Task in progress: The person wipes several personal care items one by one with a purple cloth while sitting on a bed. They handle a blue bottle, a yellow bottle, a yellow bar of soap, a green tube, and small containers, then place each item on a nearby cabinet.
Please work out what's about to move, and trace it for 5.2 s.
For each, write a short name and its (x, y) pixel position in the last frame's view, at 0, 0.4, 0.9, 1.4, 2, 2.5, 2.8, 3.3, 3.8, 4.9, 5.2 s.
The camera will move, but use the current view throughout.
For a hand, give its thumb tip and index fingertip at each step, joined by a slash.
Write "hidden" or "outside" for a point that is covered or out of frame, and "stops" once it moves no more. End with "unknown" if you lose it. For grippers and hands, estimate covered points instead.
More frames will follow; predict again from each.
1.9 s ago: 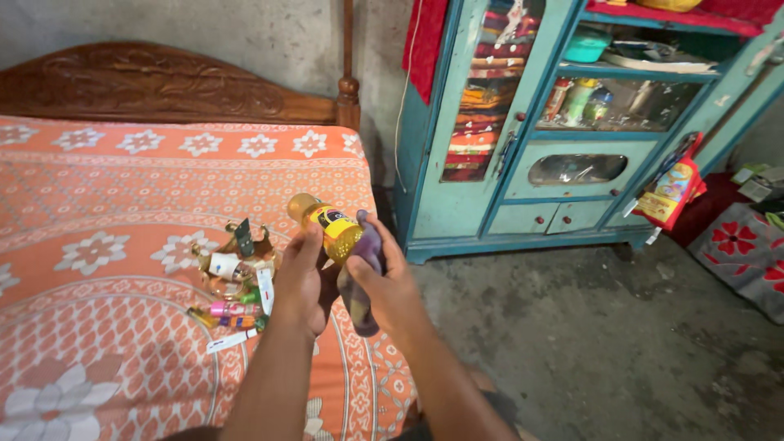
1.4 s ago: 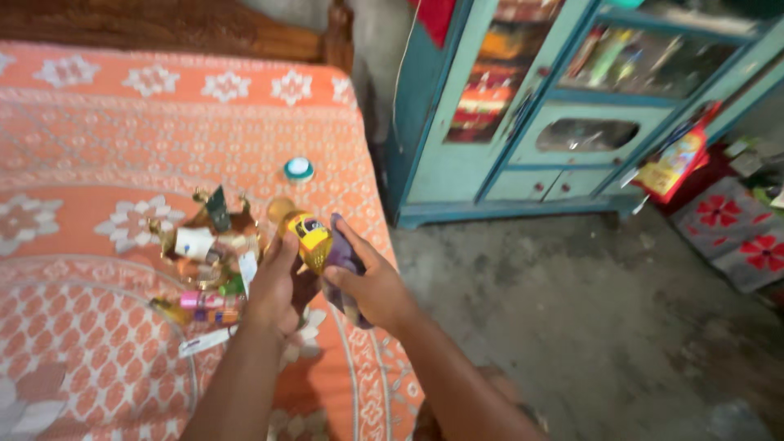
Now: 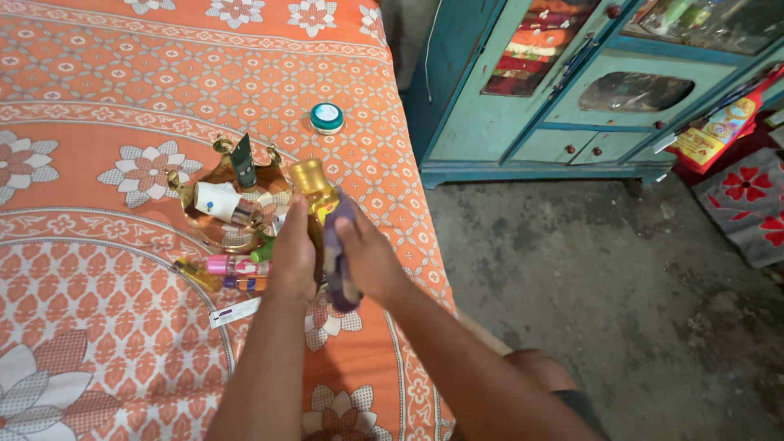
yellow bottle with gold cap: (318, 202) (318, 192) (341, 217) (334, 228) (345, 227) (306, 198) (305, 207) (310, 214) (298, 214) (327, 213) (323, 208)
purple cloth: (339, 251) (330, 230) (373, 232) (355, 230) (377, 224) (321, 224) (324, 251) (347, 258) (329, 253) (349, 225) (362, 204)
left hand: (293, 197)/(319, 191) (303, 194)/(322, 187) (361, 224)/(336, 196) (350, 250)/(333, 202) (370, 246)/(357, 211) (283, 198)/(336, 199) (260, 193)/(295, 181) (301, 193)/(310, 190) (276, 193)/(299, 192) (311, 194)/(347, 198) (359, 227)/(316, 190)
right hand: (340, 220)/(340, 198) (320, 209)/(342, 172) (377, 166)/(358, 173) (343, 200)/(351, 196) (373, 161)/(362, 186) (316, 205)/(321, 180) (302, 247)/(323, 211) (343, 209)/(344, 223) (303, 258)/(317, 202) (351, 168)/(343, 178) (349, 168)/(344, 162)

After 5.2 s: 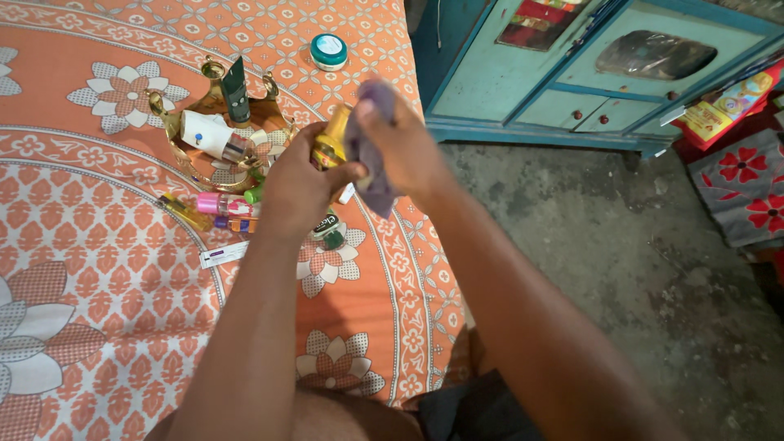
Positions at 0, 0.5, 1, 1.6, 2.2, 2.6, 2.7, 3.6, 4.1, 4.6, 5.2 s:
yellow bottle with gold cap: (330, 149) (327, 162) (329, 165) (304, 78) hidden hidden hidden outside outside outside outside
purple cloth: (371, 149) (364, 158) (366, 160) (349, 243) stops
left hand: (369, 172)/(321, 129) (371, 189)/(352, 131) (355, 179)/(343, 127) (297, 76)/(287, 55) unknown
right hand: (364, 103)/(357, 97) (343, 97)/(351, 111) (365, 82)/(351, 99) (361, 143)/(358, 132) unknown

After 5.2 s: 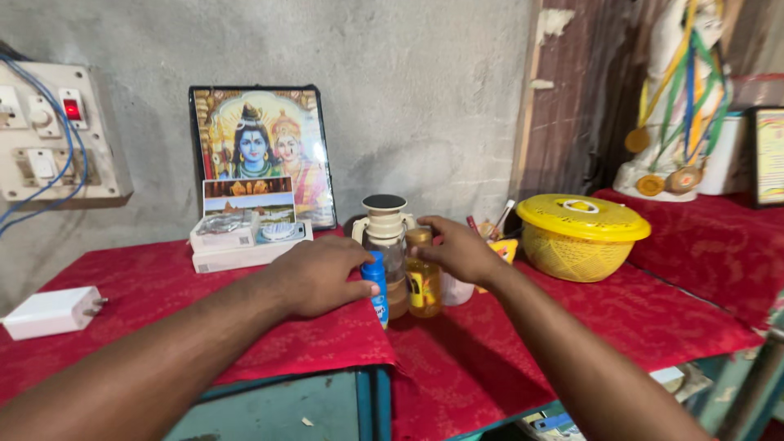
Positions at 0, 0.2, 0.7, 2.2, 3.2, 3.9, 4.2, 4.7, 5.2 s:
yellow bottle with gold cap: (423, 276) (412, 293) (414, 295) hidden hidden hidden hidden hidden hidden
left hand: (374, 291)/(368, 268) (375, 287)/(371, 281) (380, 288)/(374, 283) unknown
right hand: (415, 254)/(419, 226) (408, 278)/(406, 255) (413, 289)/(415, 251) unknown

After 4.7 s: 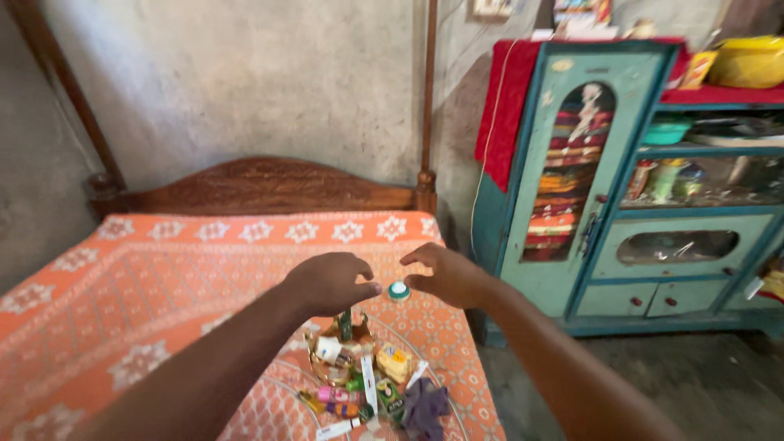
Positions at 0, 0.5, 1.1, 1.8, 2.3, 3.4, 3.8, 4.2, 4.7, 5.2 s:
purple cloth: (424, 409) (424, 409) (424, 409) (424, 409) (424, 409) (372, 299) (354, 323) (355, 303) (378, 298) (382, 339)
yellow soap bar pack: (394, 361) (394, 361) (389, 345) (380, 316) (353, 323) (361, 325) (362, 314) (369, 334) (373, 308) (386, 310)
left hand: (381, 291)/(369, 280) (343, 309)/(347, 305) (314, 320)/(320, 313) (341, 305)/(357, 300) (322, 315)/(351, 301) (330, 314)/(349, 305) (339, 310)/(355, 308) (347, 312)/(359, 311) (331, 308)/(357, 297) (359, 306)/(365, 306)
right hand: (408, 285)/(406, 263) (389, 347)/(384, 333) (385, 353)/(389, 331) (380, 313)/(391, 306) (389, 350)/(397, 332) (379, 308)/(385, 288) (362, 343)/(361, 325) (360, 316)/(362, 302) (358, 319)/(371, 295) (394, 299)/(390, 313)

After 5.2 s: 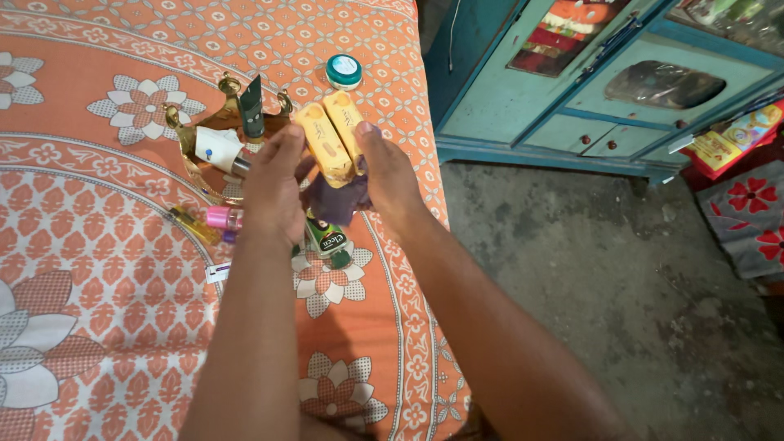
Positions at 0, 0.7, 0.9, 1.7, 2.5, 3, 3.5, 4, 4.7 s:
purple cloth: (337, 196) (297, 144) (293, 136) (294, 106) (359, 125) (318, 209) (281, 144) (312, 155) (337, 179)
yellow soap bar pack: (332, 137) hidden hidden (293, 170) (325, 133) (290, 140) (275, 150) (277, 149) (298, 130)
left hand: (294, 127)/(301, 127) (258, 138)/(296, 127) (267, 134)/(302, 140) (266, 129)/(297, 122) (273, 125)/(295, 112) (221, 125)/(280, 108) (239, 125)/(276, 116) (241, 130)/(271, 120) (321, 136)/(309, 117)
right hand: (365, 127)/(348, 148) (298, 170)/(309, 139) (292, 177)/(296, 133) (294, 136)/(303, 94) (320, 143)/(352, 102) (317, 126)/(323, 160) (288, 179)/(301, 132) (316, 169)/(308, 148) (334, 156)/(337, 153)

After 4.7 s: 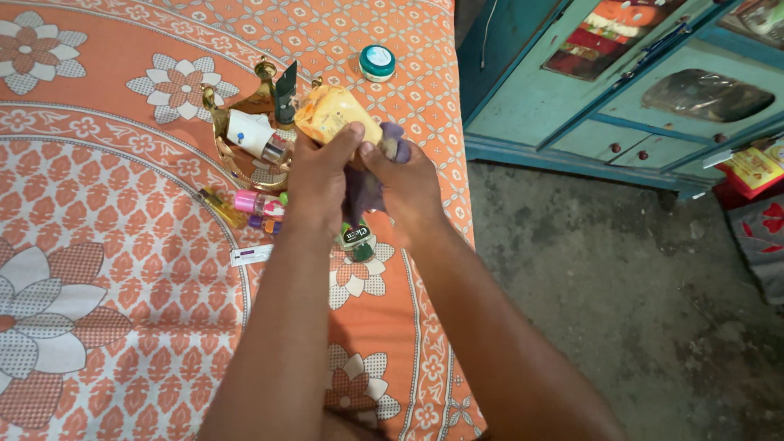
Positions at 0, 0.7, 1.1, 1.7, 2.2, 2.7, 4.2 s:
purple cloth: (374, 172) (378, 128) (402, 117) (382, 133) (391, 189) (384, 154) (315, 150)
yellow soap bar pack: (336, 120) (357, 134) (375, 145) (349, 133) (365, 137) (337, 138) (287, 118)
left hand: (358, 127)/(346, 108) (373, 162)/(358, 121) (397, 182)/(365, 123) (343, 133)/(353, 122) (323, 116)/(345, 120) (289, 107)/(347, 105) (245, 124)/(292, 108)
right hand: (368, 149)/(371, 146) (366, 142)/(388, 111) (396, 118)/(399, 112) (358, 155)/(382, 103) (390, 132)/(376, 148) (384, 124)/(385, 127) (329, 182)/(309, 157)

